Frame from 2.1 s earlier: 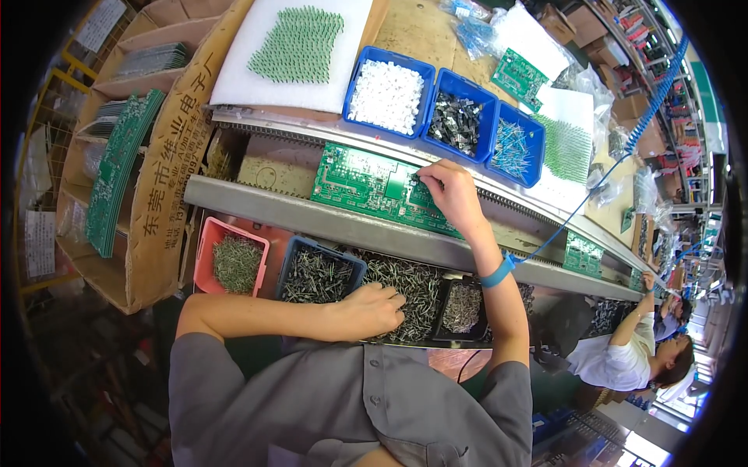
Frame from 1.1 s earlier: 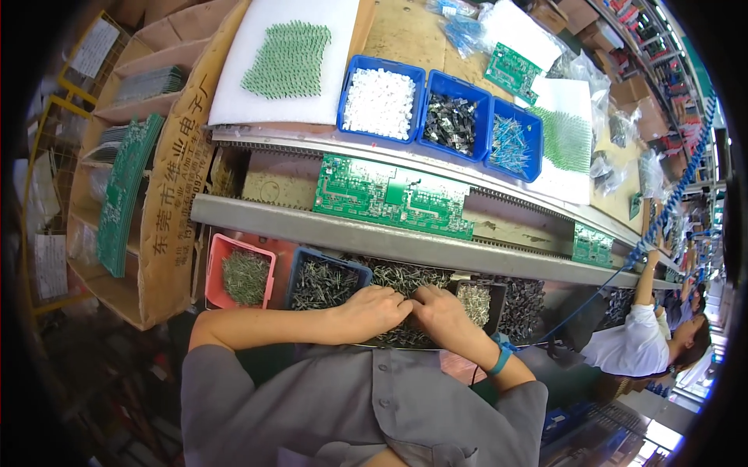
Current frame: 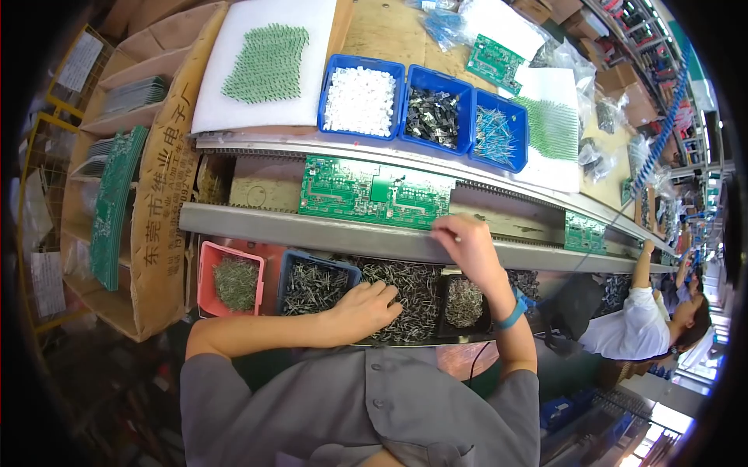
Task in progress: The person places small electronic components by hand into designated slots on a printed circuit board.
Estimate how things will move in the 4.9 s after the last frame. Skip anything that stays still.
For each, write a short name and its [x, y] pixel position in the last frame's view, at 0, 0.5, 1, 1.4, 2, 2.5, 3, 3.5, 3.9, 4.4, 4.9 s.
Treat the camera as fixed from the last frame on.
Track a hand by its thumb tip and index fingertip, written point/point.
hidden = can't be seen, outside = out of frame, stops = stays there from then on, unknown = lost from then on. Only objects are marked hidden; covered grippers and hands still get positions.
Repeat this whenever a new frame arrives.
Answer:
small black diode with wire leads: [430, 235] [421, 192] [424, 194] hidden hidden hidden hidden hidden hidden hidden hidden
small black diode with wire leads: hidden hidden hidden [376, 262] [331, 172] [334, 172] hidden hidden hidden hidden hidden
small black diode with wire leads: hidden hidden hidden hidden hidden hidden [402, 277] [417, 192] [414, 193] [416, 192] hidden
left hand: [382, 315]/[385, 310] [382, 316]/[385, 312] [377, 320]/[383, 314] [363, 267]/[370, 261] [319, 184]/[326, 171] [320, 184]/[329, 172] [382, 311]/[384, 303] [386, 321]/[384, 318] [389, 320]/[391, 317] [377, 289]/[385, 283] [324, 186]/[330, 179]
right hand: [436, 234]/[436, 228] [430, 198]/[425, 193] [427, 198]/[426, 192] [423, 211]/[423, 199] [401, 305]/[393, 298] [405, 305]/[400, 300] [412, 282]/[409, 274] [427, 195]/[423, 194] [424, 197]/[420, 195] [424, 201]/[422, 191] [403, 308]/[395, 302]

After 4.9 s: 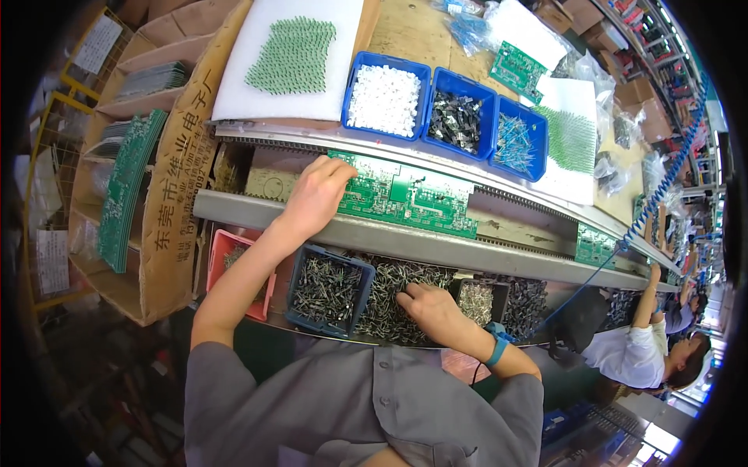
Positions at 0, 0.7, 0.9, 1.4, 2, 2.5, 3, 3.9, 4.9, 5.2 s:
small black diode with wire leads: hidden hidden [409, 290] [427, 198] [425, 196] [430, 192] hidden hidden hidden hidden
small black diode with wire leads: hidden hidden hidden hidden hidden hidden [384, 239] [361, 175] hidden hidden
small black diode with wire leads: hidden hidden hidden hidden hidden hidden hidden hidden [426, 233] [421, 193]
left hand: [343, 182]/[350, 176] [341, 177]/[351, 169] [355, 195]/[362, 183] [393, 321]/[394, 316] [389, 321]/[391, 316] [389, 322]/[389, 318] [378, 244]/[373, 235] [353, 181]/[360, 171] [391, 293]/[402, 283] [392, 321]/[399, 316]
right hand: [413, 310]/[406, 303] [410, 310]/[412, 306] [414, 298]/[415, 290] [434, 203]/[433, 199] [435, 197]/[429, 196] [434, 197]/[431, 190] [405, 308]/[406, 297] [412, 310]/[403, 306] [440, 244]/[430, 238] [433, 199]/[425, 196]

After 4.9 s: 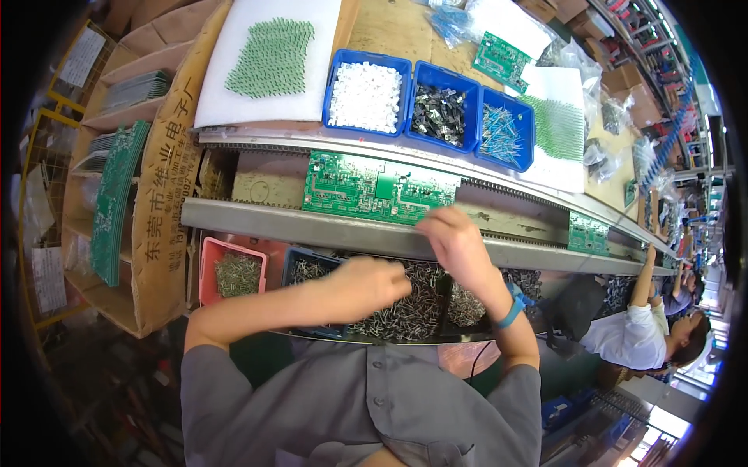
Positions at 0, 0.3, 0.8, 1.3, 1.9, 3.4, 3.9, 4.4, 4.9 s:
small black diode with wire leads: [415, 229] [408, 189] [408, 189] [415, 188] hidden hidden hidden hidden hidden
small black electronic component: hidden hidden hidden hidden hidden hidden hidden [359, 294] [452, 201]
left hand: [383, 291]/[393, 280] [386, 319]/[393, 313] [389, 318]/[388, 315] [395, 319]/[400, 315] [384, 293]/[392, 284] [340, 180]/[352, 169] [381, 197]/[394, 183] [409, 188]/[409, 185] [335, 288]/[333, 272]
right hand: [430, 239]/[420, 233] [421, 194]/[413, 191] [422, 193]/[413, 191] [418, 193]/[414, 185] [417, 230]/[417, 224] [332, 308]/[332, 302] [334, 318]/[332, 310] [382, 311]/[367, 295] [457, 204]/[455, 197]

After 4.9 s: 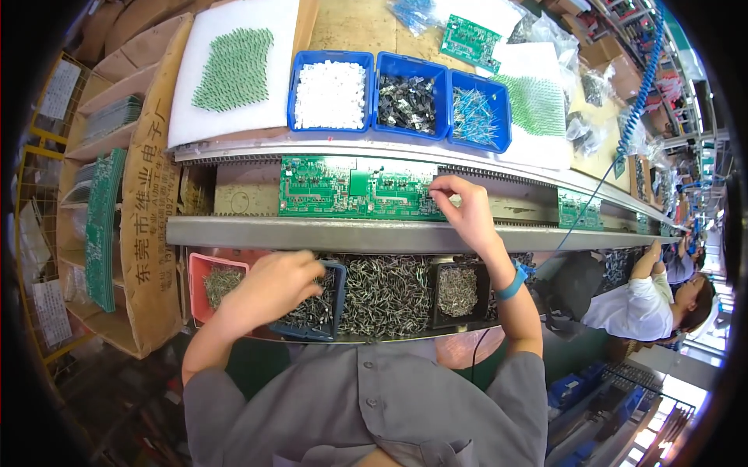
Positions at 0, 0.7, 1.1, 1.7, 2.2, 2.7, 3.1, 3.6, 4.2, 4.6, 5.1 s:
small black electronic component: hidden hidden hidden hidden hidden hidden hidden [329, 201] [334, 177] stops
left hand: [318, 292]/[315, 277] [309, 315]/[312, 301] [313, 310]/[308, 303] [317, 311]/[316, 302] [319, 313]/[317, 307] [310, 297]/[315, 289] [307, 295]/[315, 287] [321, 207]/[324, 197] [331, 180]/[331, 172] stops
right hand: [434, 193]/[431, 186] [427, 185]/[427, 179] [426, 185]/[426, 179] [426, 182]/[428, 179] [423, 186]/[426, 182] [424, 191]/[423, 185] [427, 192]/[423, 186] [459, 282]/[462, 275] [457, 293]/[459, 290] stops

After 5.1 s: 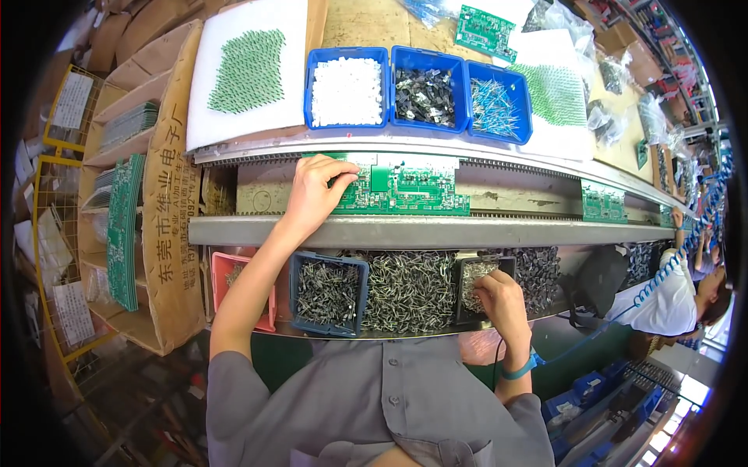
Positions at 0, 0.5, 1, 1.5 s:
left hand: [354, 177]/[352, 171] [354, 181]/[354, 176] [358, 187]/[362, 174] [470, 292]/[472, 287]
right hand: [478, 291]/[479, 287] [484, 288]/[485, 285] [486, 286]/[486, 281] [501, 273]/[501, 269]

